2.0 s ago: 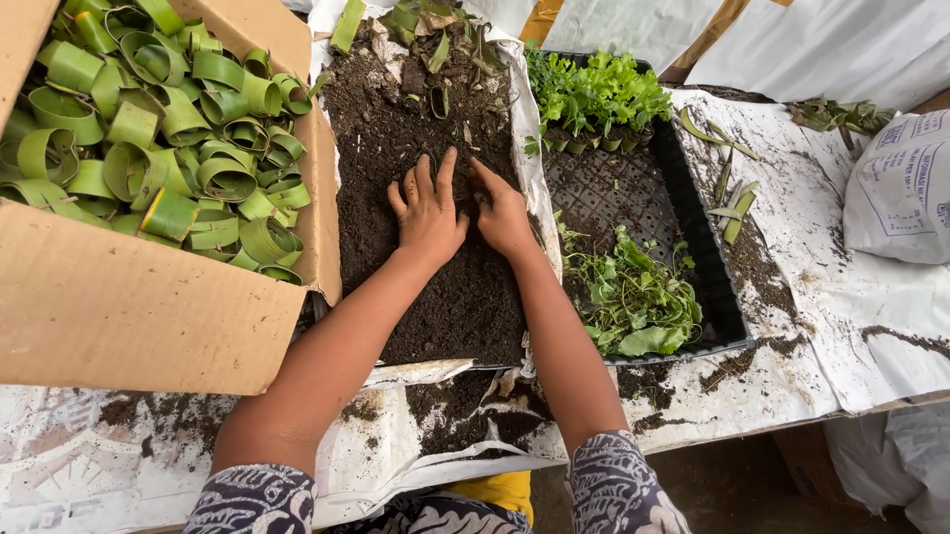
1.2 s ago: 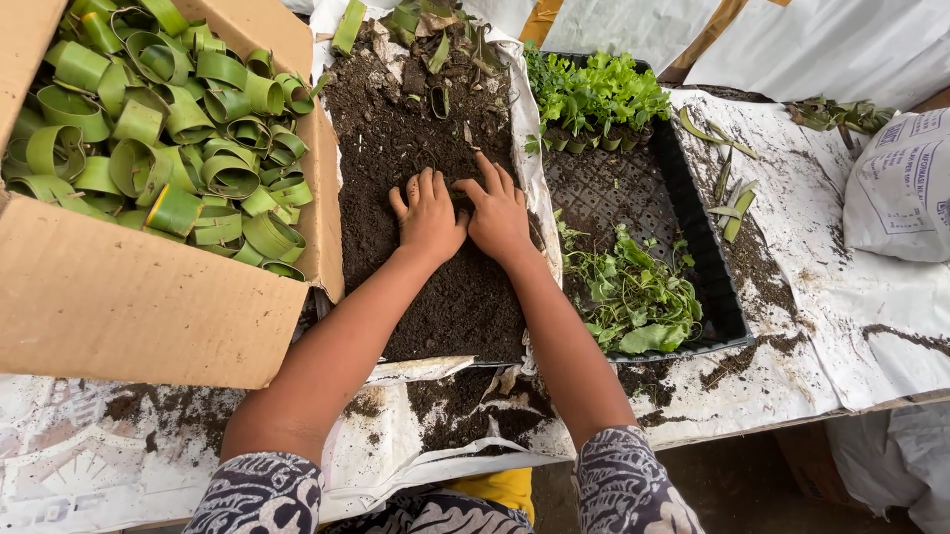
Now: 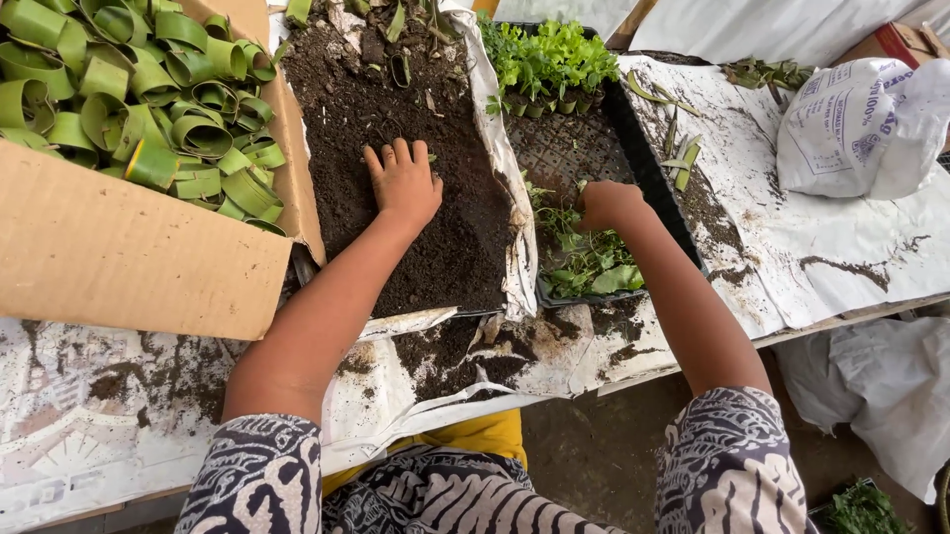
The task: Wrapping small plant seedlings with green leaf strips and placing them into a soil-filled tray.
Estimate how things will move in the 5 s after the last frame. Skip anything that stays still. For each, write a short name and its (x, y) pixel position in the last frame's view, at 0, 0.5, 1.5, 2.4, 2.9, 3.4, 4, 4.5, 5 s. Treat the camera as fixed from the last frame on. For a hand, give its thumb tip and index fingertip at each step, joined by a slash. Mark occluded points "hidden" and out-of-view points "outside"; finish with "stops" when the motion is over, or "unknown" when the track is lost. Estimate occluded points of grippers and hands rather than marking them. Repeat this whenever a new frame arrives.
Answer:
small green seedling: hidden (587, 151) hidden hidden (460, 95) (428, 130) (420, 138) (428, 138) (430, 136)
left hand: (433, 176)/(418, 155) (429, 180)/(417, 154) (433, 180)/(418, 155) (430, 177)/(420, 161) (436, 181)/(427, 159) (440, 163)/(422, 160) (445, 163)/(427, 164) (443, 173)/(427, 173) (442, 184)/(437, 174)
right hand: (575, 231)/(580, 214) (597, 152)/(600, 155) (636, 201)/(649, 199) (554, 98)/(555, 101) (481, 108)/(483, 104) (453, 126)/(460, 111) (446, 140)/(448, 130) stops

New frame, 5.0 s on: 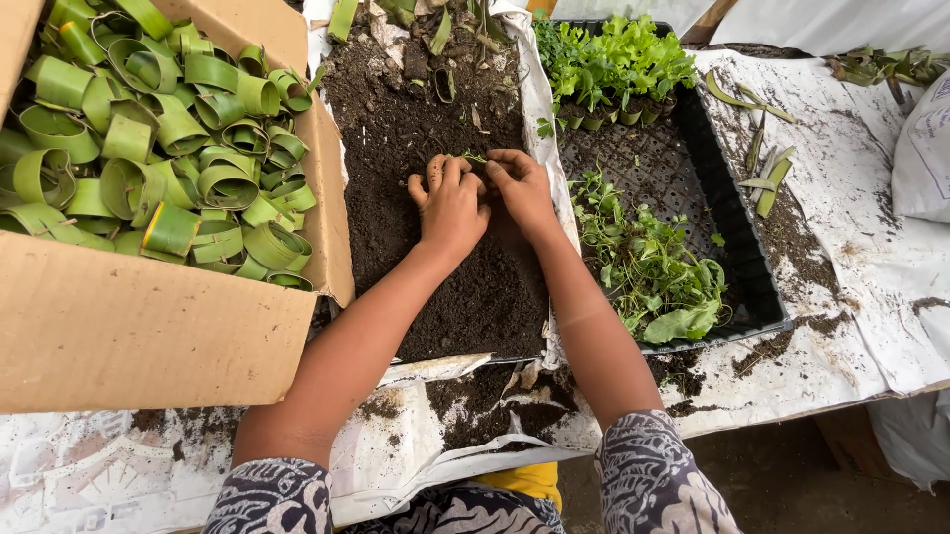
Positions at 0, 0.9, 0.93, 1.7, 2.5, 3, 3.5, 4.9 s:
small green seedling: (472, 157) (471, 129) (470, 131) (450, 151) (455, 155) (456, 160) (462, 163) (459, 168)
left hand: (483, 208)/(477, 199) (480, 165)/(475, 163) (479, 166)/(474, 162) (466, 168)/(440, 138) (467, 171)/(446, 135) (466, 175)/(449, 144) (467, 176)/(455, 151) (480, 185)/(454, 163)
right hand: (487, 162)/(487, 153) (488, 176)/(486, 148) (488, 177)/(485, 151) (483, 186)/(483, 173) (436, 284)/(426, 255) (434, 280)/(425, 250) (445, 282)/(438, 259) (504, 174)/(490, 144)

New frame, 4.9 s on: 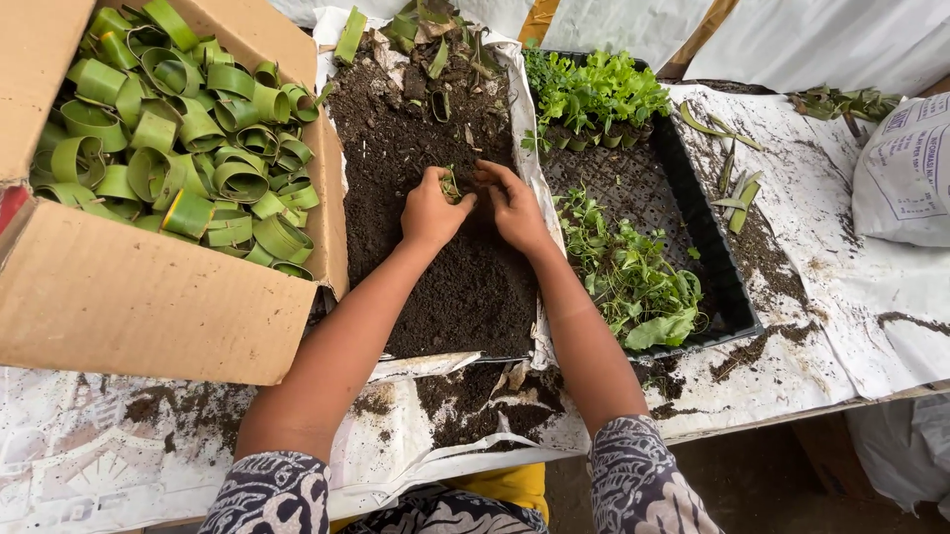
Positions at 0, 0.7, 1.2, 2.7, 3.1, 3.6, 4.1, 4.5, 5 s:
small green seedling: (450, 181) (453, 174) (455, 174) (414, 171) (406, 167) (429, 170) (451, 179) (450, 179) (414, 173)
rolled green leaf ring: (451, 193) (449, 191) (452, 190) (440, 192) (436, 186) (458, 191) (475, 209) (472, 206) (442, 189)
left hand: (469, 197)/(445, 177) (454, 189)/(446, 178) (451, 191)/(447, 168) (442, 169)/(435, 171) (437, 167)/(416, 167) (457, 176)/(455, 167) (479, 181)/(483, 183) (469, 174)/(481, 181) (449, 171)/(431, 160)
right hand: (492, 187)/(479, 160) (463, 218)/(465, 198) (461, 217)/(470, 193) (443, 248)/(457, 196) (459, 243)/(448, 224) (490, 186)/(488, 170) (501, 178)/(485, 158) (498, 195)/(473, 161) (450, 239)/(457, 213)

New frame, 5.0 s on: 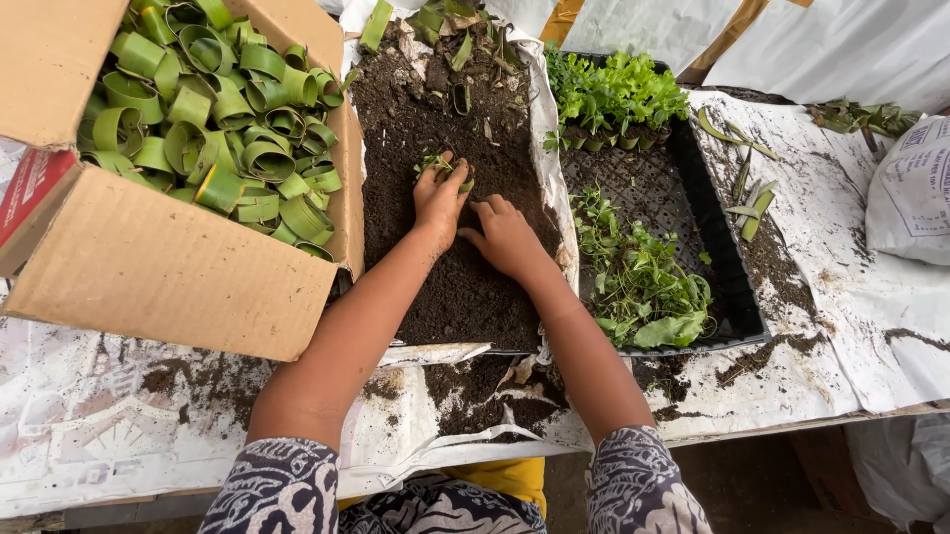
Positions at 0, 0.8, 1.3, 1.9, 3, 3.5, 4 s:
small green seedling: (432, 165) (470, 177) (500, 187) (506, 187) (491, 182) (472, 163) (457, 150)
rolled green leaf ring: (459, 182) (487, 204) (501, 210) (505, 210) (496, 209) (484, 193) (460, 172)
left hand: (466, 165)/(450, 153) (496, 184)/(495, 176) (501, 215)/(507, 191) (517, 209)/(511, 195) (504, 193)/(507, 189) (488, 172)/(473, 171) (479, 160)/(461, 155)
right hand: (464, 232)/(472, 207) (541, 171)/(525, 175) (570, 160)/(557, 186) (568, 170)/(561, 202) (533, 167)/(525, 158) (515, 206)/(510, 175) (471, 216)/(482, 211)

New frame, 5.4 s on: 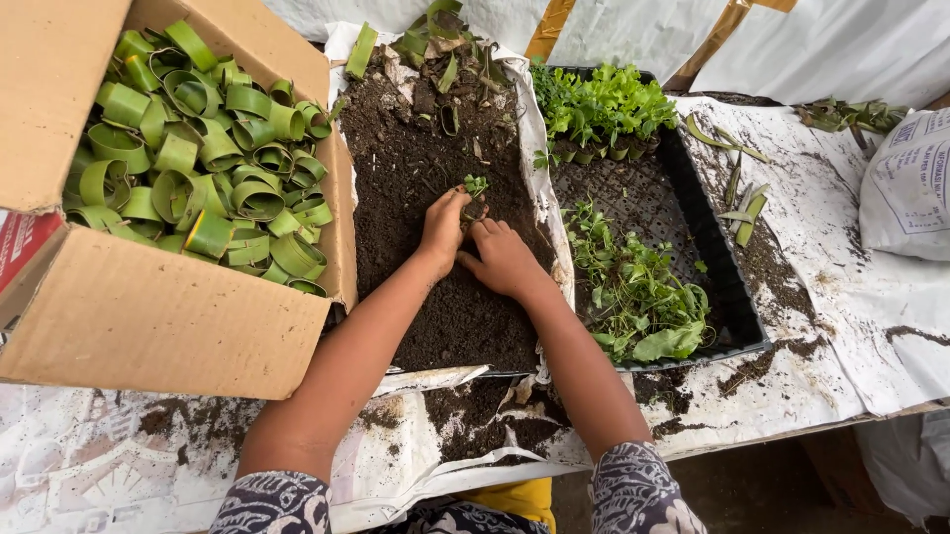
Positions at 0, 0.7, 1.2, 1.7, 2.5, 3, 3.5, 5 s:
small green seedling: (475, 187) (489, 200) (490, 202) (476, 178) (463, 182) (450, 173) (455, 172) (491, 197)
rolled green leaf ring: (473, 212) (481, 226) (487, 229) (464, 203) (437, 196) (437, 195) (443, 195) (483, 221)
left hand: (467, 196)/(461, 190) (483, 209)/(485, 207) (493, 207)/(497, 209) (485, 198)/(466, 176) (458, 195)/(432, 170) (451, 185)/(431, 176) (451, 185)/(440, 179) (480, 197)/(488, 201)
right hand: (457, 253)/(471, 242) (518, 184)/(524, 213) (572, 180)/(517, 178) (522, 187)/(502, 180) (450, 270)/(443, 248) (451, 262)/(448, 237) (456, 258)/(450, 241) (494, 202)/(497, 191)

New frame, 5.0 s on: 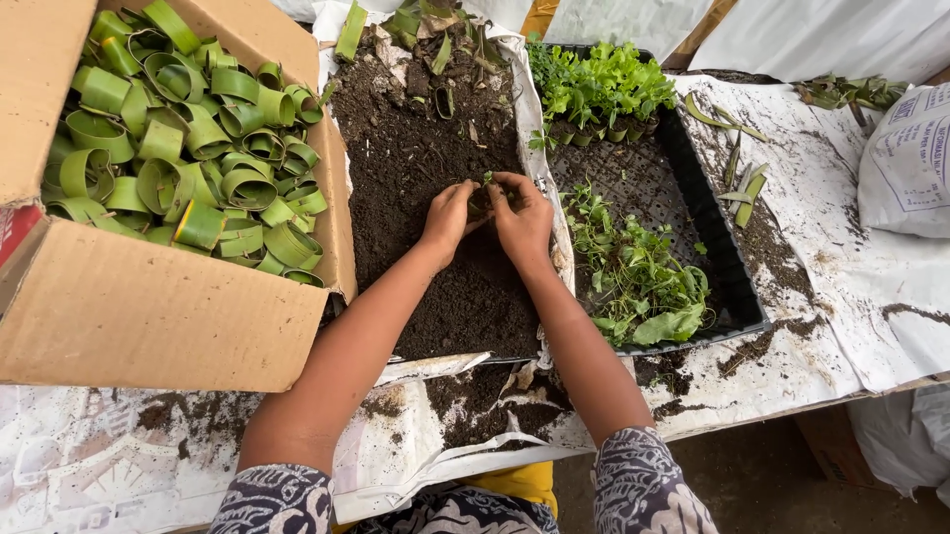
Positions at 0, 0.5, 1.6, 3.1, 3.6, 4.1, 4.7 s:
small green seedling: (487, 179) (487, 179) (471, 151) (486, 168) (511, 203) (517, 200) (468, 186)
rolled green leaf ring: (479, 205) (478, 204) (453, 173) (465, 190) (498, 225) (500, 224) (490, 213)
left hand: (476, 180)/(484, 184) (476, 181)/(480, 182) (463, 174)/(440, 149) (475, 178)/(470, 167) (501, 201)/(503, 209) (510, 214)/(497, 190) (491, 207)/(495, 192)
right hand: (491, 185)/(493, 174) (492, 185)/(492, 175) (461, 220)/(458, 207) (481, 198)/(500, 224) (574, 176)/(566, 199) (592, 178)/(567, 189) (533, 173)/(526, 168)

